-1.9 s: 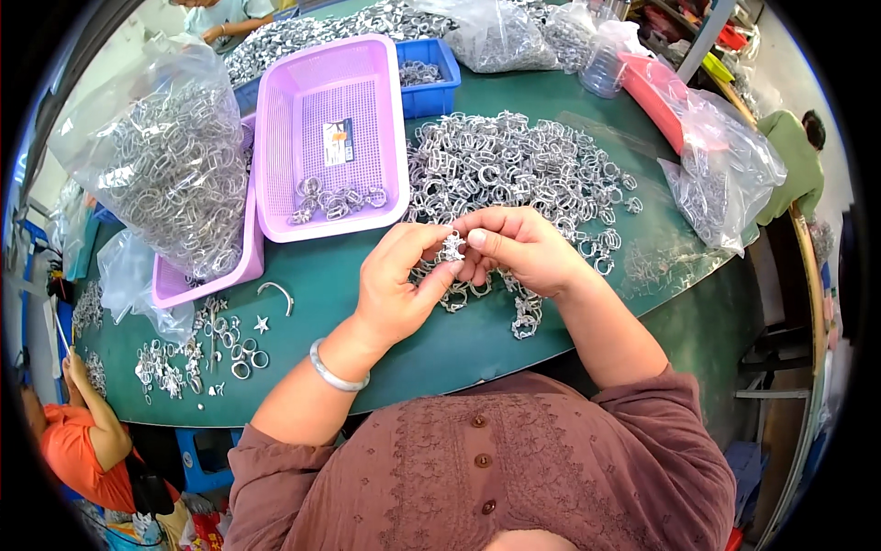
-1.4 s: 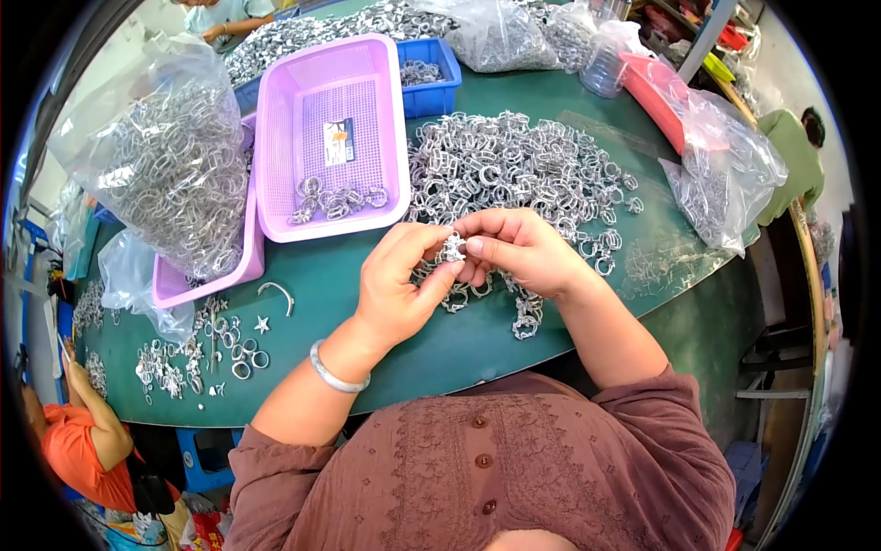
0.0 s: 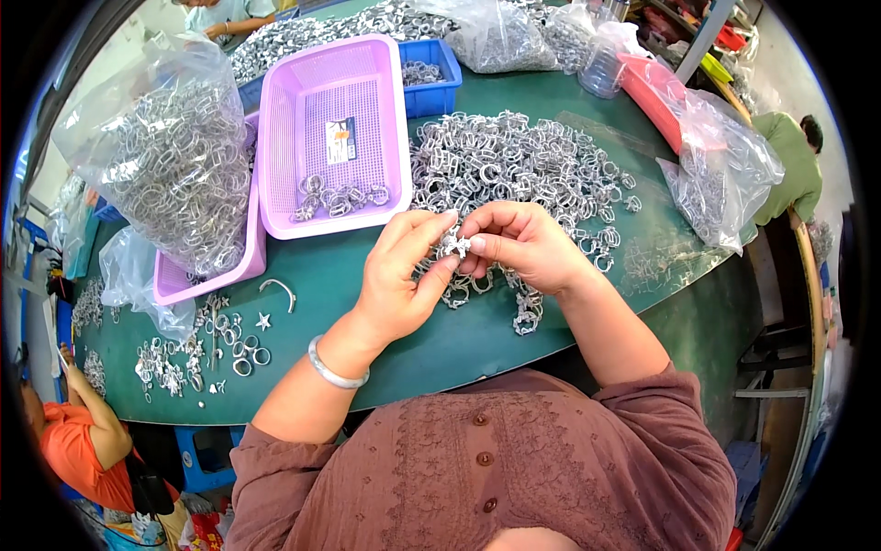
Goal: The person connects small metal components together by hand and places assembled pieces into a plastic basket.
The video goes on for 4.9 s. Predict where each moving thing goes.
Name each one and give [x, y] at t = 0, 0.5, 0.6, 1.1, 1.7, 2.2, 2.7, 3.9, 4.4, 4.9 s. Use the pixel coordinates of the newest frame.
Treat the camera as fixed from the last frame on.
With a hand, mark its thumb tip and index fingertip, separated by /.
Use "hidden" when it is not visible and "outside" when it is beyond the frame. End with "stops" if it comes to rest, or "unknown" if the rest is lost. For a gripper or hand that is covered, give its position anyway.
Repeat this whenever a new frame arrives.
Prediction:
silver metal ring clasp: [456, 244] [456, 232] [456, 232] [461, 236] [462, 234] [461, 242] [462, 243] [463, 244] [373, 189] hidden
left hand: [447, 257]/[455, 214] [453, 254]/[451, 241] [450, 253]/[452, 235] [454, 256]/[454, 224] [444, 249]/[453, 223] [455, 256]/[440, 202] [457, 263]/[433, 194] [454, 263]/[436, 196] [380, 202]/[355, 169] [421, 233]/[420, 212]
right hand: [473, 241]/[460, 236] [473, 246]/[470, 219] [473, 244]/[472, 213] [479, 245]/[472, 216] [482, 239]/[469, 219] [481, 248]/[475, 231] [481, 252]/[475, 231] [484, 251]/[477, 217] [506, 231]/[500, 211] [486, 267]/[477, 240]

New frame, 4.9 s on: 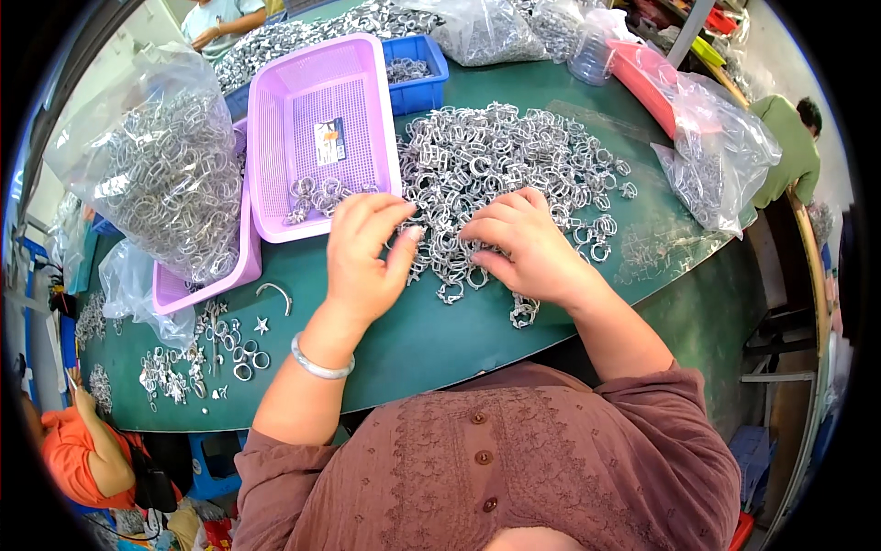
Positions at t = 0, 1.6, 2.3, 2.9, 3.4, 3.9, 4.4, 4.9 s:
left hand: [412, 231]/[409, 209] [452, 262]/[452, 233] [454, 263]/[449, 231] [454, 266]/[444, 218] [452, 263]/[442, 234] [446, 252]/[445, 239] [431, 238]/[450, 258] [423, 232]/[450, 251]
right hand: [480, 262]/[469, 235] [475, 249]/[468, 232] [475, 251]/[469, 234] [474, 251]/[469, 205] [474, 254]/[470, 212] [482, 245]/[473, 220] [477, 247]/[467, 229] [475, 246]/[464, 229]

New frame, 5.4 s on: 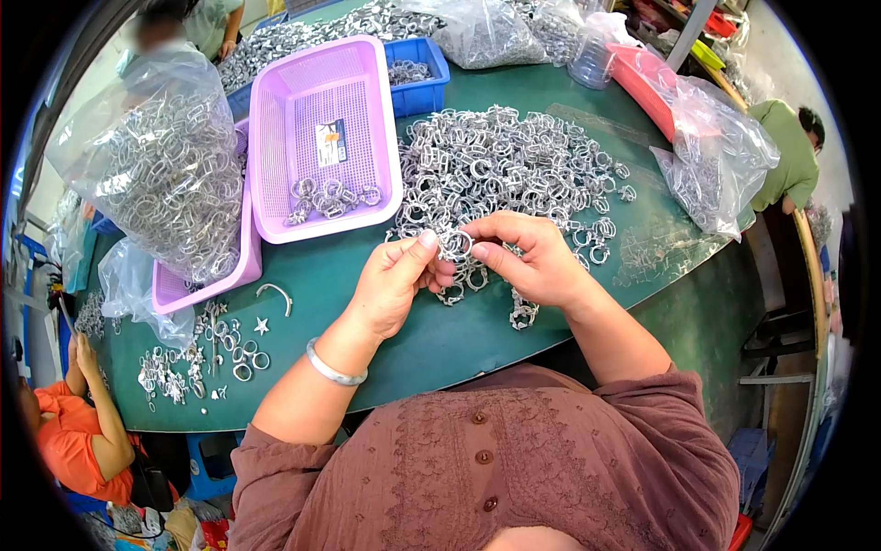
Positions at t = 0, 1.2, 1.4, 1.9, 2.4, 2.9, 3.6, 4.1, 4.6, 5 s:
left hand: [424, 230]/[447, 260] [449, 267]/[448, 238] [450, 267]/[449, 235] [447, 265]/[446, 245] [339, 197]/[322, 178] [424, 245]/[423, 224] [450, 267]/[447, 228] [449, 268]/[450, 232] [449, 263]/[446, 231] [441, 257]/[441, 238]
right hand: [475, 249]/[466, 234] [482, 251]/[471, 224] [483, 251]/[474, 214] [485, 252]/[471, 217] [473, 250]/[464, 226] [460, 237]/[455, 232] [470, 254]/[460, 221] [465, 265]/[461, 248] [475, 249]/[469, 242] [475, 251]/[468, 242]

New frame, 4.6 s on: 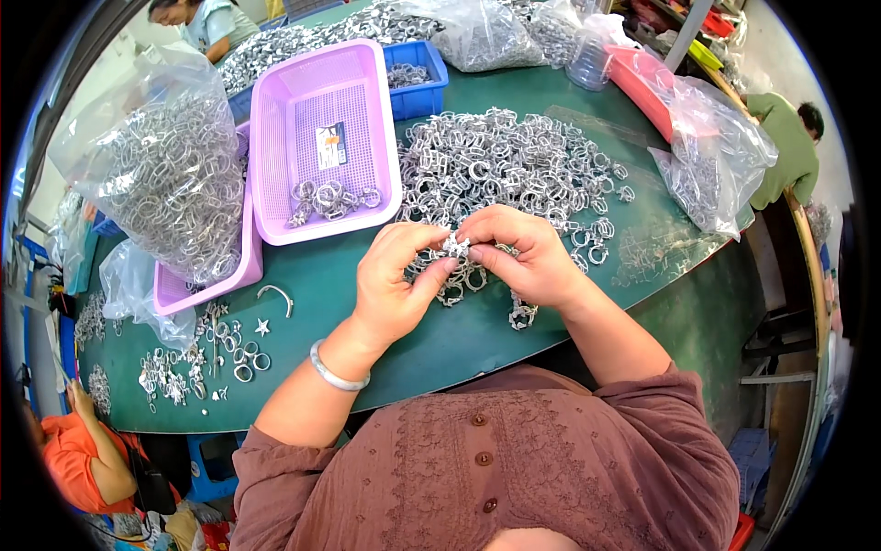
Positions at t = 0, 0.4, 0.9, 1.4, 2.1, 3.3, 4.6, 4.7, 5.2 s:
left hand: [448, 264]/[445, 233] [440, 259]/[441, 240] [445, 259]/[442, 244] [454, 270]/[444, 245] [459, 273]/[438, 213] [455, 270]/[446, 234] [452, 273]/[434, 209] stops
right hand: [473, 250]/[468, 243] [474, 252]/[467, 243] [470, 260]/[457, 241] [471, 258]/[459, 241] [474, 260]/[463, 222] [481, 250]/[477, 225] [480, 259]/[470, 222] stops

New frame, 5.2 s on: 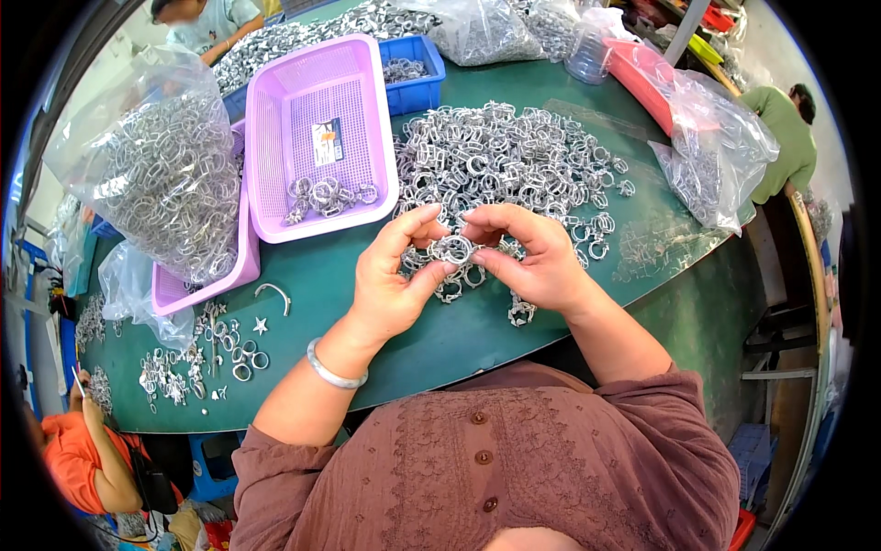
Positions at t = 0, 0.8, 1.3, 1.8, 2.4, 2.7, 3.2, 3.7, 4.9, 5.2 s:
left hand: [448, 266]/[432, 204] [324, 189]/[298, 167] [411, 233]/[414, 220] [422, 246]/[429, 220] [437, 257]/[441, 223] [437, 257]/[442, 223] [441, 259]/[434, 235] [443, 261]/[437, 245] [451, 266]/[416, 205] [453, 268]/[417, 205]
right hand: [478, 255]/[468, 217] [478, 253]/[471, 229] [453, 261]/[454, 256] [458, 250]/[457, 243] [461, 251]/[460, 240] [462, 254]/[460, 242] [465, 252]/[459, 236] [466, 255]/[464, 245] [463, 266]/[442, 234] [460, 271]/[442, 243]

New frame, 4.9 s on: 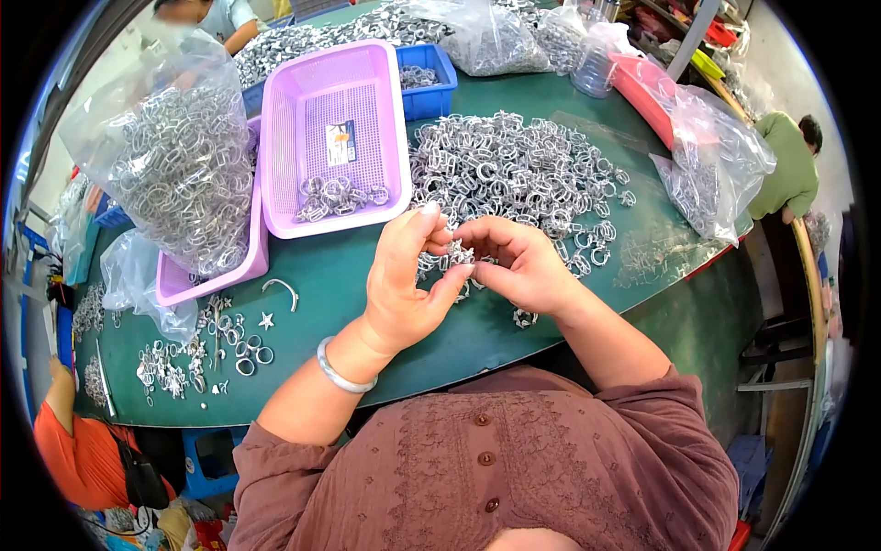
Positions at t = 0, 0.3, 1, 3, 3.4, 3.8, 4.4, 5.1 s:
silver metal ring clasp: [460, 255] [460, 256] [469, 242] [464, 247] [472, 242] [469, 249] stops
left hand: [461, 267]/[433, 204] [463, 269]/[434, 205] [453, 259]/[455, 224] [452, 258]/[450, 232] [464, 266]/[461, 231] [453, 248]/[462, 238] [442, 241]/[464, 251] [442, 243]/[463, 251]
right hand: [472, 268]/[453, 236] [469, 273]/[453, 244] [482, 257]/[478, 227] [477, 264]/[473, 233] [489, 246]/[481, 234] [490, 246]/[477, 242] [483, 248]/[471, 240] [483, 245]/[477, 239]

